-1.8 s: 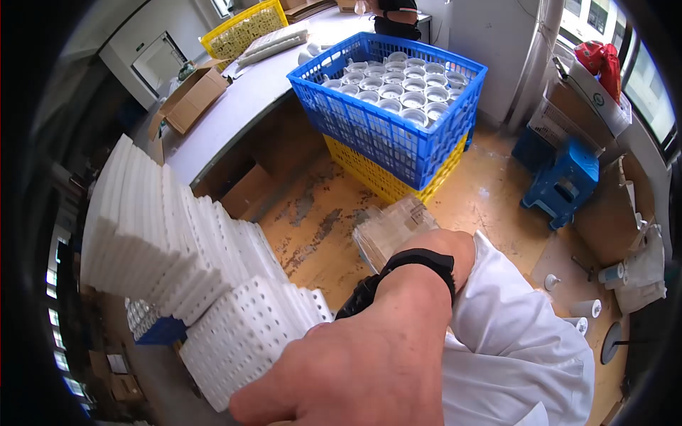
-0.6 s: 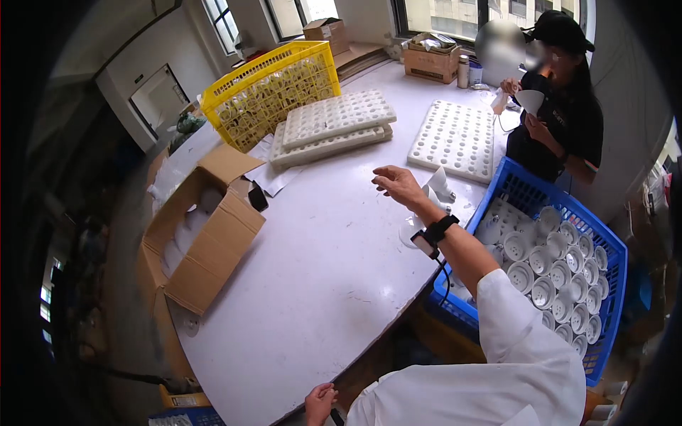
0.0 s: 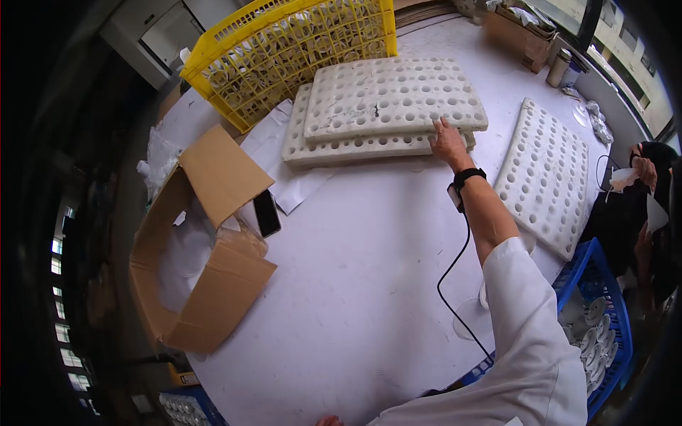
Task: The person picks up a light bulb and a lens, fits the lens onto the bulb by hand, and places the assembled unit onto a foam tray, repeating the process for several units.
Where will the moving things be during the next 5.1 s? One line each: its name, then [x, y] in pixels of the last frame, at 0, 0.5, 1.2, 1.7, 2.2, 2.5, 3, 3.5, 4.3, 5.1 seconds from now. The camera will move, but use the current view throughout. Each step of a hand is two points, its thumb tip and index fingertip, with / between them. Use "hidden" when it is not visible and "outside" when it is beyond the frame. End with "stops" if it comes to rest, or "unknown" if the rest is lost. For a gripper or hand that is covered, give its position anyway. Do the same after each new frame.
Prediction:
white perforated foam tray: [394, 97] [387, 102] [324, 247] [331, 368] [347, 357] [349, 337] [351, 339] [353, 345] [347, 350] [347, 350]
white conical light bulb: [499, 289] [499, 289] [499, 289] [499, 289] [499, 289] [501, 287] [495, 278] [470, 322] [351, 393] [345, 396]
left hand: [337, 421]/[336, 416] [336, 415]/[335, 411] [266, 419]/[270, 397] [288, 425]/[284, 414] [292, 410]/[292, 404] [289, 406]/[286, 402] [293, 411]/[289, 404] [292, 411]/[287, 404] [364, 414]/[358, 403] [357, 413]/[342, 400]
right hand: [433, 141]/[434, 122] [438, 130]/[436, 126] [446, 317]/[449, 308] [397, 396]/[395, 391] [432, 387]/[436, 380] [519, 307]/[524, 288] [500, 297]/[504, 283] [453, 352]/[459, 331] [441, 355]/[441, 334] [460, 331]/[471, 290]

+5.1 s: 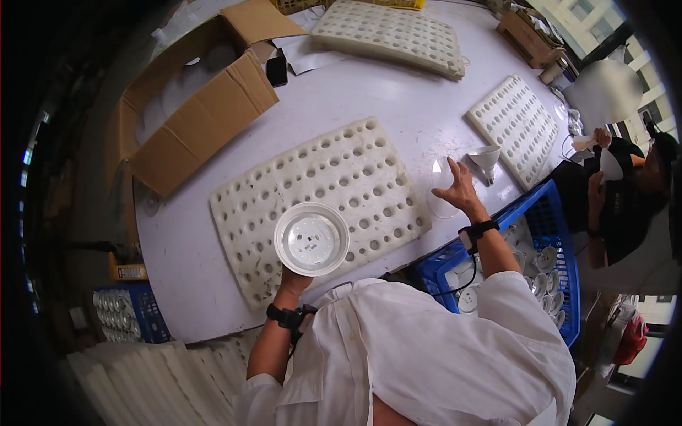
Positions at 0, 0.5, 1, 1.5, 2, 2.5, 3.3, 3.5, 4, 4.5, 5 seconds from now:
white conical light bulb: [311, 240] [327, 228] [336, 233] [334, 232] [338, 230] [342, 238] [339, 236] [335, 231] [334, 227] [329, 226] [333, 237]
clear round lens: [443, 176] [370, 213] [356, 222] [342, 230] [343, 227] [349, 234] [344, 233] [337, 227] [335, 222] [331, 222] [334, 229]
left hand: [323, 258]/[312, 234] [329, 245]/[320, 224] [321, 250]/[317, 231] [322, 251]/[319, 231] [331, 253]/[322, 232] [353, 247]/[330, 213] [342, 244]/[329, 212] [327, 230]/[326, 209] [318, 219]/[324, 206] [348, 240]/[307, 200] [307, 218]/[328, 212]
right hand: [434, 193]/[448, 158] [376, 251]/[363, 184] unknown

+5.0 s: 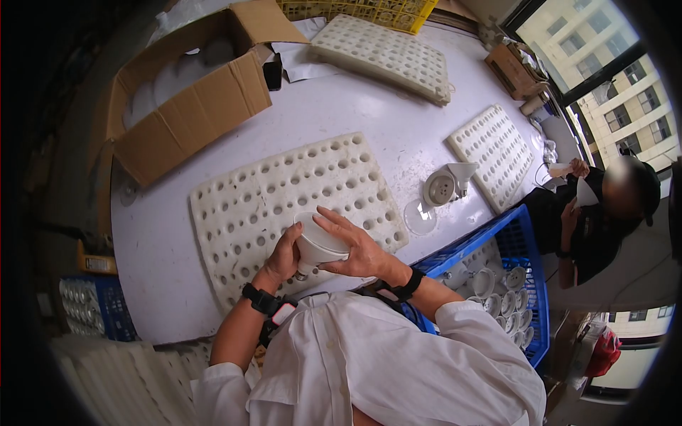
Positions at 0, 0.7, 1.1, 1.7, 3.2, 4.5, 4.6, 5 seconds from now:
white conical light bulb: [319, 243] [316, 230] [319, 241] [313, 229] [313, 222] [295, 240] stops
clear round lens: [323, 234] [320, 226] [322, 232] [317, 225] [314, 214] [295, 239] stops
left hand: [296, 221]/[315, 218] [333, 240]/[299, 208] [300, 224]/[315, 216] [330, 236]/[299, 209] [289, 219]/[312, 204] [298, 246]/[285, 221] stops
right hand: [325, 269]/[316, 214] [321, 255]/[320, 211] [325, 262]/[320, 210] [319, 254]/[319, 211] [337, 235]/[350, 190] [304, 243]/[301, 216] stops

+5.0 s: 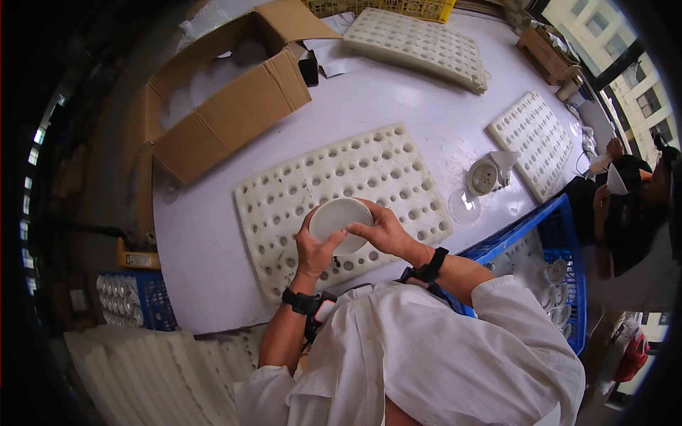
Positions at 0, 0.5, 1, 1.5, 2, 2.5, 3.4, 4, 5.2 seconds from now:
white conical light bulb: [341, 225] [244, 212] [217, 187] [248, 182] [257, 182] stops
clear round lens: [341, 224] [242, 212] [214, 187] [247, 182] [256, 181] stops
white conical light bulb: [483, 177] [483, 177] [483, 177] [483, 177] [483, 177] [478, 170] [446, 136] [323, 222] [324, 236]
left hand: [341, 231]/[327, 208] [241, 214]/[240, 205] [209, 186]/[214, 182] [244, 180]/[247, 178] [249, 178]/[249, 179] [249, 209]/[256, 216] [301, 269]/[293, 265] [349, 254]/[323, 234] [345, 250]/[341, 238]
right hand: [348, 228]/[346, 201] [378, 269]/[361, 236] unknown

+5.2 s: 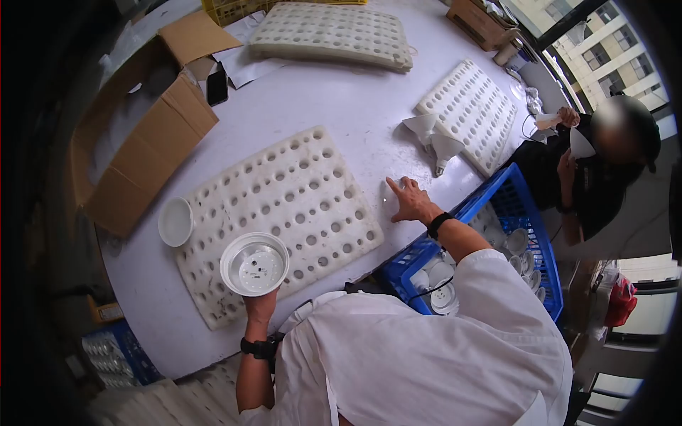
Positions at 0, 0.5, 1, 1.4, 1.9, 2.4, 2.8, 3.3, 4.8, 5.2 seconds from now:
white conical light bulb: [255, 265] [244, 272] [248, 284] [268, 273] [271, 273] [269, 272] [263, 283] stops
clear round lens: [394, 199] [383, 191] [348, 283] [280, 277] [267, 278] [266, 273] [268, 275] [268, 277] stops
left hand: [277, 277]/[270, 265] [267, 283]/[259, 275] [264, 287]/[244, 269] [270, 287]/[256, 272] [268, 289]/[259, 279] [276, 293]/[258, 276] [277, 296]/[248, 264] [276, 293]/[249, 261] [272, 291]/[248, 265] [271, 292]/[245, 267]
right hand: [396, 220]/[388, 179] [377, 218]/[380, 156] [406, 292]/[301, 228] [305, 304]/[250, 251] [294, 306]/[242, 253] [287, 305]/[246, 253] [289, 302]/[246, 261] [288, 301]/[246, 266] [275, 283]/[265, 262] [278, 286]/[263, 258]

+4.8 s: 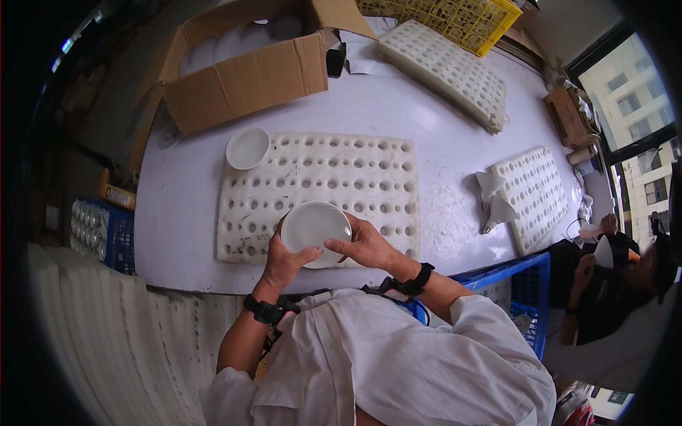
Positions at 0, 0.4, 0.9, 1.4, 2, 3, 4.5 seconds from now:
white conical light bulb: [317, 234] [315, 237] [317, 237] [318, 234] [323, 230] [320, 225] [295, 148]
clear round lens: [317, 233] [315, 237] [317, 237] [319, 233] [323, 230] [320, 225] [292, 146]
left hand: [315, 249]/[305, 216] [316, 249]/[303, 216] [313, 241]/[302, 211] [319, 239]/[308, 214] [326, 241]/[307, 204] [314, 214]/[308, 201] [282, 140]/[282, 144]
right hand: [326, 242]/[323, 222] [326, 247]/[323, 217] [327, 239]/[321, 214] [328, 230]/[325, 217] [333, 228]/[329, 206] [330, 224]/[329, 202] [379, 228]/[375, 217]

